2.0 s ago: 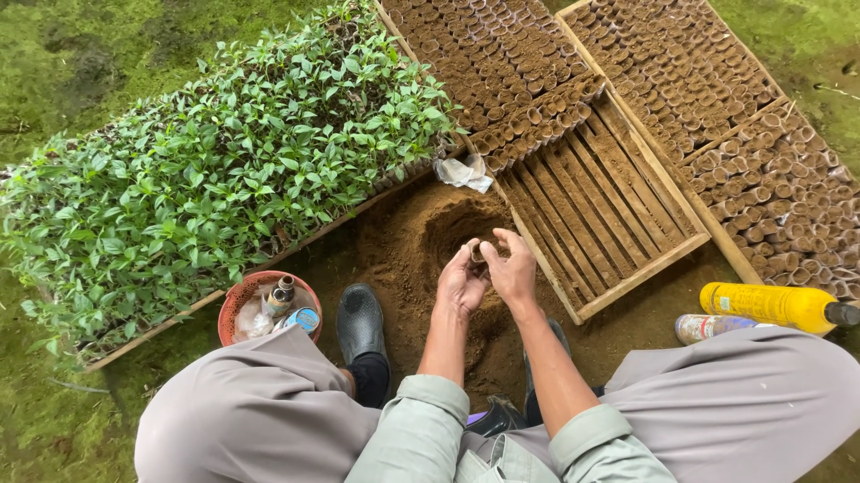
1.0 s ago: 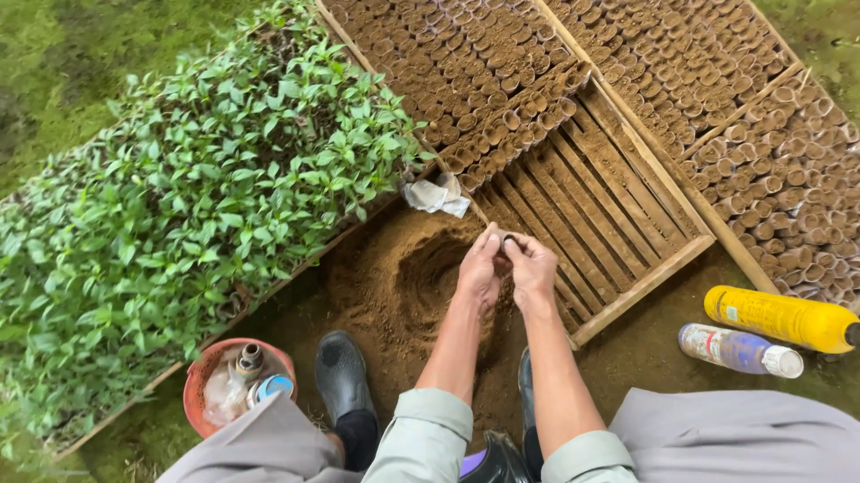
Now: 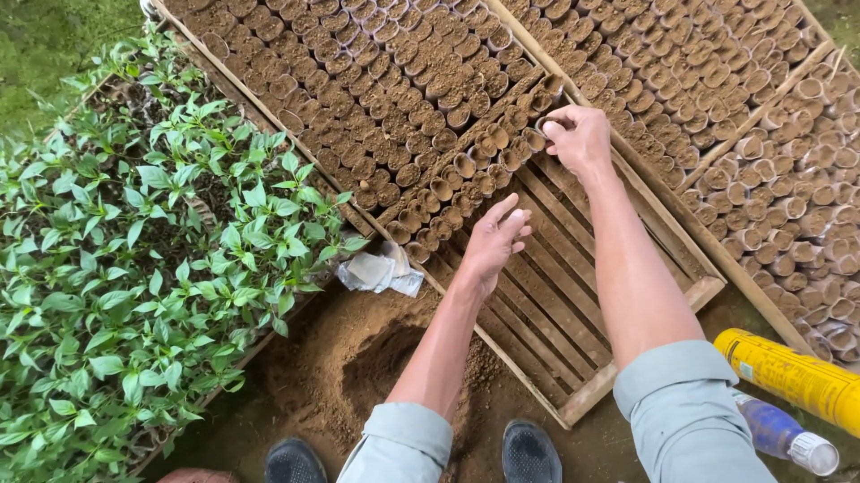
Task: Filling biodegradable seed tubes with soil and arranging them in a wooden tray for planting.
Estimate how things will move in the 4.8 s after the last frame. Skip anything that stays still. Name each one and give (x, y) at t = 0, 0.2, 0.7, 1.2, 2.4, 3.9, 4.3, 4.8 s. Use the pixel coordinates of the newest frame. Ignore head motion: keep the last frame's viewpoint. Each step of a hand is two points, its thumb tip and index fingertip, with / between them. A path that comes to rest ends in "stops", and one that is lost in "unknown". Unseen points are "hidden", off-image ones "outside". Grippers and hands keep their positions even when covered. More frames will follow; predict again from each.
soil-filled seed tube: (548, 127) (546, 124) (547, 126) (543, 145) stops
white translucent seed tube: hidden hidden hidden hidden (392, 252) (421, 355) (426, 350) (419, 348)
left hand: (524, 214)/(513, 195) (524, 218)/(514, 201) (517, 227)/(509, 212) (464, 321)/(460, 304) (383, 326)/(388, 318) (408, 335)/(410, 339) (422, 365)/(410, 348) (427, 368)/(412, 353)
right hand: (548, 126)/(546, 117) (546, 122)/(541, 115) (545, 120)/(549, 115) (520, 238)/(514, 237) (399, 262)/(399, 263) (424, 376)/(423, 370) (434, 352)/(434, 347) (428, 351)/(428, 349)

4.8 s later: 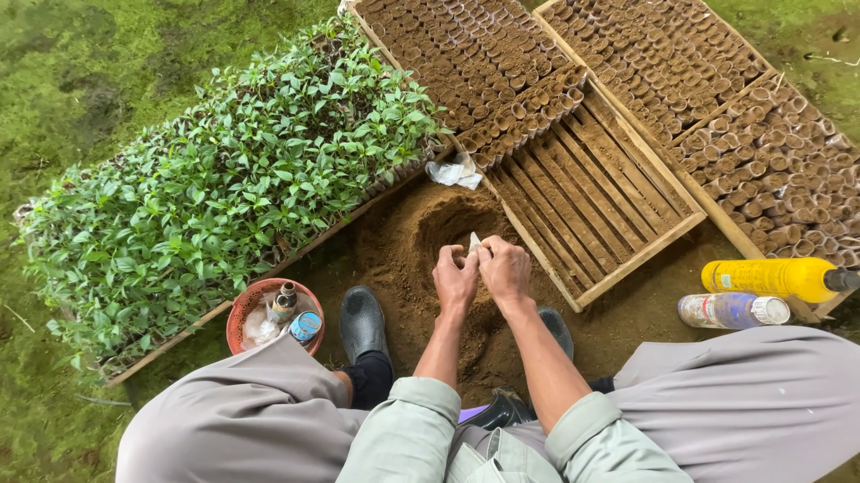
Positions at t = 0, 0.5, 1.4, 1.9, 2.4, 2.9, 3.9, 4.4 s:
white translucent seed tube: (473, 246) (467, 256) (452, 256) (460, 255) (465, 255) (478, 261) (474, 258) (468, 253)
left hand: (479, 255)/(467, 250) (463, 262)/(463, 261) (448, 262)/(451, 260) (460, 264)/(462, 263) (469, 264)/(471, 263) (472, 263)/(474, 262) (471, 255)/(466, 250) (460, 249)/(466, 245)
right hand: (479, 250)/(479, 251) (471, 257)/(474, 254) (468, 296)/(464, 290) (473, 253)/(471, 248) (477, 255)/(475, 251) (487, 260)/(481, 252) (482, 267)/(480, 263) (473, 263)/(472, 258)

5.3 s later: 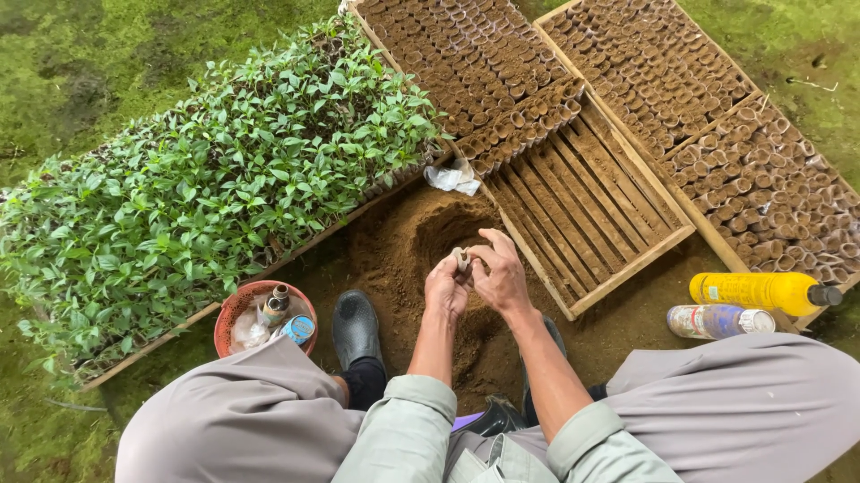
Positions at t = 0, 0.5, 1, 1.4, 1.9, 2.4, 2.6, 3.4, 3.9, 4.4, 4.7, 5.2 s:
right hand: (476, 263)/(469, 252) (471, 267)/(470, 262) (476, 255)/(479, 245) (459, 296)/(469, 273) (468, 297)/(464, 292) (477, 246)/(475, 242) (472, 248)/(468, 242) (471, 248)/(464, 240) (472, 248)/(466, 240) (471, 256)/(459, 248) (467, 264)/(459, 264) (465, 266)/(457, 246)

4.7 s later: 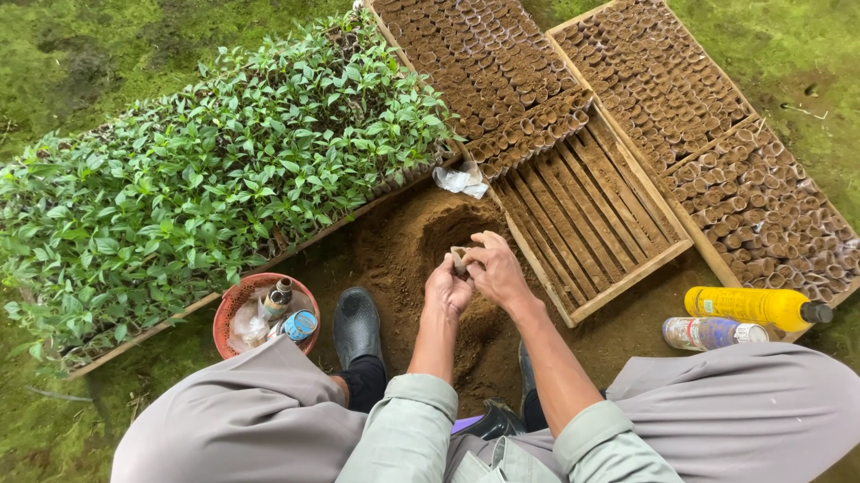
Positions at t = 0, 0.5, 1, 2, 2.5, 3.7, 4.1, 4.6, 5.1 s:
white translucent seed tube: (460, 262) (464, 260) (462, 271) (459, 241) (461, 239) (470, 244) stops
left hand: (444, 253)/(456, 251) (448, 252)/(458, 251) (448, 260)/(455, 263) (448, 240)/(457, 232) (448, 241)/(459, 233) (456, 243)/(462, 231) (457, 245)/(463, 233) (462, 244)/(470, 231) (457, 246)/(466, 238)
right hand: (472, 267)/(464, 267) (470, 270)/(462, 249) (463, 267)/(460, 261) (451, 294)/(457, 269) (483, 276)/(480, 271) (487, 237)/(482, 229) (488, 240)/(480, 231) (473, 253)/(469, 242) (472, 253)/(469, 245)

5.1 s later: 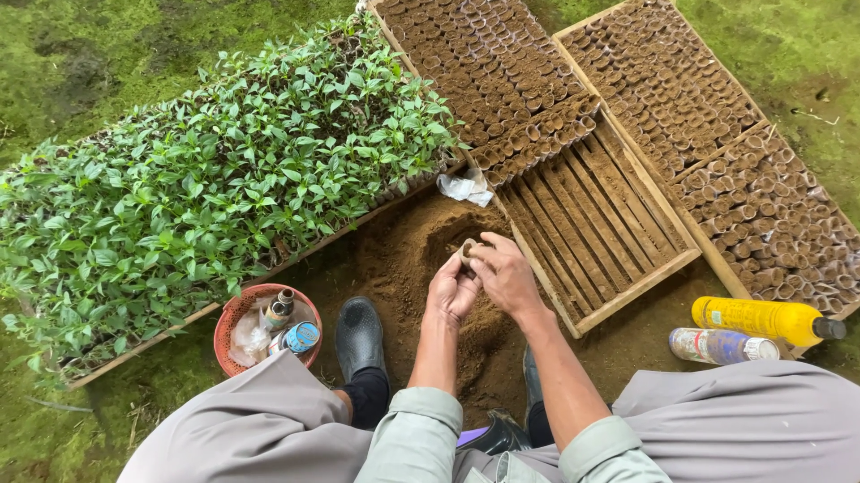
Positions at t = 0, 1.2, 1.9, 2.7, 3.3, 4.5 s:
left hand: (458, 254)/(467, 245) (441, 247)/(452, 234) (448, 250)/(456, 238) (449, 250)/(457, 239) (453, 248)/(463, 242) (441, 249)/(449, 248)
right hand: (474, 262)/(470, 254) (465, 301)/(463, 294) (482, 243)/(476, 234) (472, 249)/(465, 243) (484, 256)/(470, 239) (470, 246)/(468, 244)

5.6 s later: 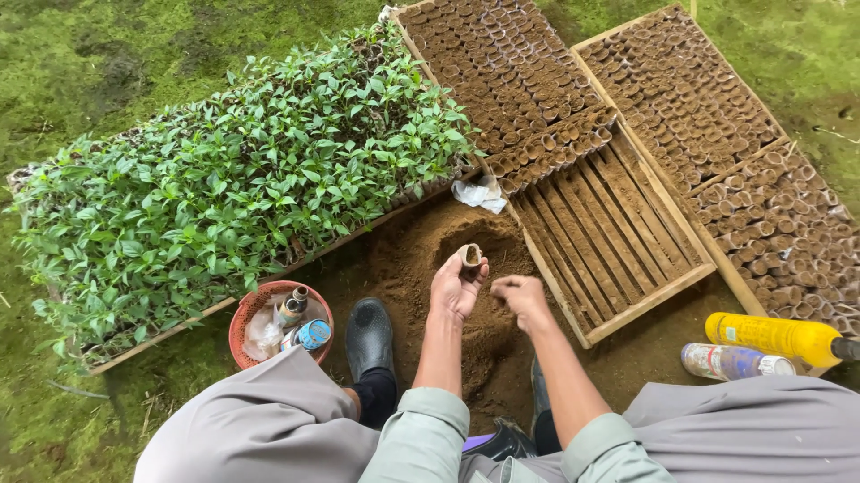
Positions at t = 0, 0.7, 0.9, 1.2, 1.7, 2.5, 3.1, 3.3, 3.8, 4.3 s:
left hand: (455, 256)/(462, 247) (463, 256)/(470, 251) (464, 256)/(472, 250) (465, 258)/(473, 252) (473, 256)/(483, 249) (449, 253)/(460, 251) (459, 256)/(465, 251) (463, 256)/(468, 250) (473, 258)/(478, 250) (476, 261)/(480, 249)
right hand: (492, 291)/(493, 282) (492, 252)/(486, 243) (493, 252)/(484, 245) (495, 255)/(489, 247) (478, 261)/(486, 257) (460, 288)/(465, 269) (479, 298)/(476, 299) (504, 265)/(505, 255) (494, 256)/(486, 249) (485, 258)/(496, 252)

